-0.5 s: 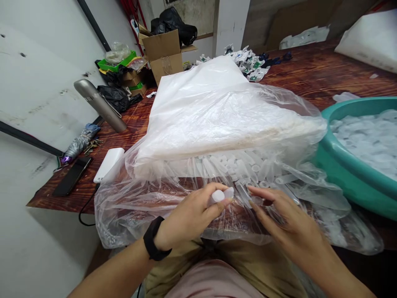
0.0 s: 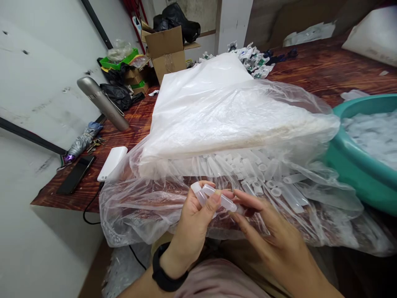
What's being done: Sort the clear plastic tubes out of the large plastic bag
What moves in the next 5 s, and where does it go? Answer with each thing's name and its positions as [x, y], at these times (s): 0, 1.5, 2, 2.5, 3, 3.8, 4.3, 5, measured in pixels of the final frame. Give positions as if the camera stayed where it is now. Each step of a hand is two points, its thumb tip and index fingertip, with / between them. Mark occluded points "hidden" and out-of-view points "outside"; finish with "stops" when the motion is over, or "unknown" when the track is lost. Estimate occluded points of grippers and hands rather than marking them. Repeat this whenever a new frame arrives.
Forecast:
bunch of clear plastic tubes: [208, 195] [199, 170] [212, 185] [226, 201] [237, 229] [236, 230] [234, 229] [226, 205]
left hand: [219, 190]/[211, 187] [215, 166]/[213, 168] [222, 169]/[214, 168] [243, 204]/[240, 201] [237, 225]/[245, 218] [237, 232]/[244, 225] [239, 231]/[240, 226] [221, 171]/[229, 172]
right hand: [238, 214]/[232, 191] [255, 200]/[246, 182] [257, 199]/[246, 189] [260, 200]/[247, 183] [259, 227]/[248, 205] [261, 239]/[248, 210] [254, 235]/[243, 209] [254, 192]/[247, 185]

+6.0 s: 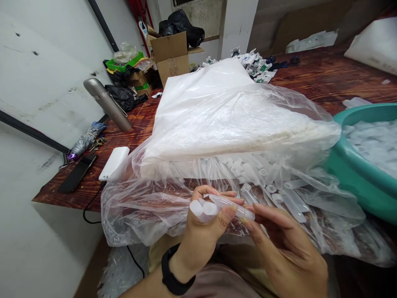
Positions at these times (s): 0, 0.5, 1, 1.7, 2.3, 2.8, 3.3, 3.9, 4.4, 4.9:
bunch of clear plastic tubes: [211, 209] [217, 213] [225, 219] [258, 206] [215, 197] [217, 220] [220, 218] [220, 173] [217, 173] [215, 174]
left hand: [232, 204]/[215, 196] [238, 213]/[220, 203] [247, 220]/[230, 209] [247, 200]/[251, 199] [237, 191]/[216, 184] [241, 213]/[221, 206] [244, 214]/[229, 202] [236, 180]/[235, 175] [216, 161]/[222, 156] [220, 178]/[221, 171]
right hand: [246, 218]/[247, 209] [251, 233]/[248, 205] [254, 239]/[250, 215] [274, 204]/[263, 190] [263, 208]/[255, 196] [257, 221]/[247, 204] [260, 224]/[245, 204] [268, 204]/[260, 186] [269, 199]/[257, 189] [273, 199]/[266, 185]

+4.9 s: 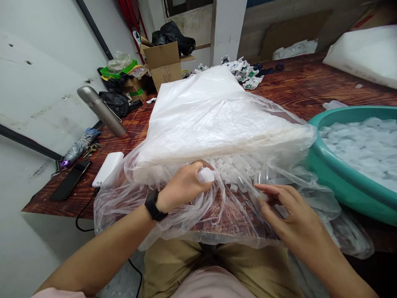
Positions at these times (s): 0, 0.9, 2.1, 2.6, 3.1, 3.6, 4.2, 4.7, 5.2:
bunch of clear plastic tubes: [206, 175] [224, 224] [198, 252] outside hidden hidden hidden hidden hidden
left hand: [211, 179]/[212, 172] [227, 215]/[232, 214] [197, 260]/[198, 242] [80, 272]/[80, 269] [127, 241]/[130, 237] [209, 199]/[206, 199] [188, 190]/[188, 190] unknown
right hand: [261, 198]/[254, 184] [250, 223]/[241, 213] unknown

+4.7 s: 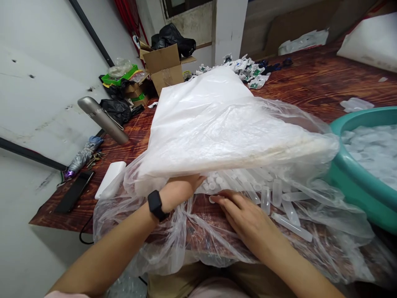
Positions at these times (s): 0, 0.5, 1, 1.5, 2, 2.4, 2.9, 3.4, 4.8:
bunch of clear plastic tubes: hidden [205, 206] [214, 236] [221, 244] [226, 238] [230, 191] [218, 202] [206, 213] [228, 253]
right hand: [228, 207]/[214, 199] [230, 218]/[222, 212] [240, 244]/[224, 237] [238, 254]/[223, 225] [238, 247]/[228, 222] [241, 210]/[237, 196] [225, 205]/[215, 201] [233, 210]/[228, 205] [246, 249]/[227, 223]

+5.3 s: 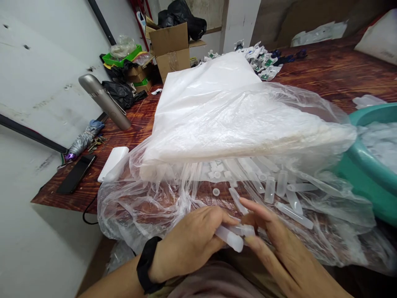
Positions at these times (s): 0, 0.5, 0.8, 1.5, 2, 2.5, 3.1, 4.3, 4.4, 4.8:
bunch of clear plastic tubes: [233, 236] [231, 237] [233, 241] [237, 251] [236, 247] [244, 220] [227, 215] [232, 243] stops
left hand: [226, 234]/[233, 229] [228, 233]/[234, 229] [230, 234]/[236, 230] [232, 242]/[239, 238] [237, 244]/[238, 240] [229, 210]/[241, 210] [234, 218]/[240, 209] [234, 229]/[241, 225] [234, 230]/[242, 226] [236, 234]/[242, 228]
right hand: [250, 230]/[239, 204] [250, 232]/[235, 209] [251, 240]/[234, 215] [256, 249]/[241, 211] [255, 250]/[238, 233] [241, 188]/[224, 181] [256, 209]/[245, 196] [257, 244]/[242, 209] [258, 241]/[242, 210] [258, 240]/[245, 206]

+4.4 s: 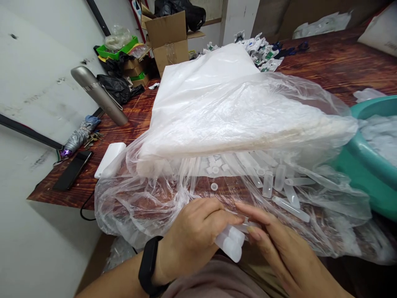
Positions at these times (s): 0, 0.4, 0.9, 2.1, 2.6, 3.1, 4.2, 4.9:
bunch of clear plastic tubes: [231, 239] [229, 240] [227, 229] [206, 134] hidden hidden [195, 202] [207, 236]
large plastic bag: [233, 138] [233, 138] [233, 138] [238, 113] [233, 137] stops
left hand: [231, 224]/[240, 220] [234, 228]/[240, 223] [235, 233]/[243, 223] [210, 137]/[214, 127] unknown
right hand: [255, 235]/[240, 205] [256, 234]/[243, 201] [260, 230]/[244, 198] [239, 135]/[234, 119] [217, 173]/[207, 170] [227, 192]/[216, 185] [218, 177]/[207, 174] [238, 223]/[225, 217]

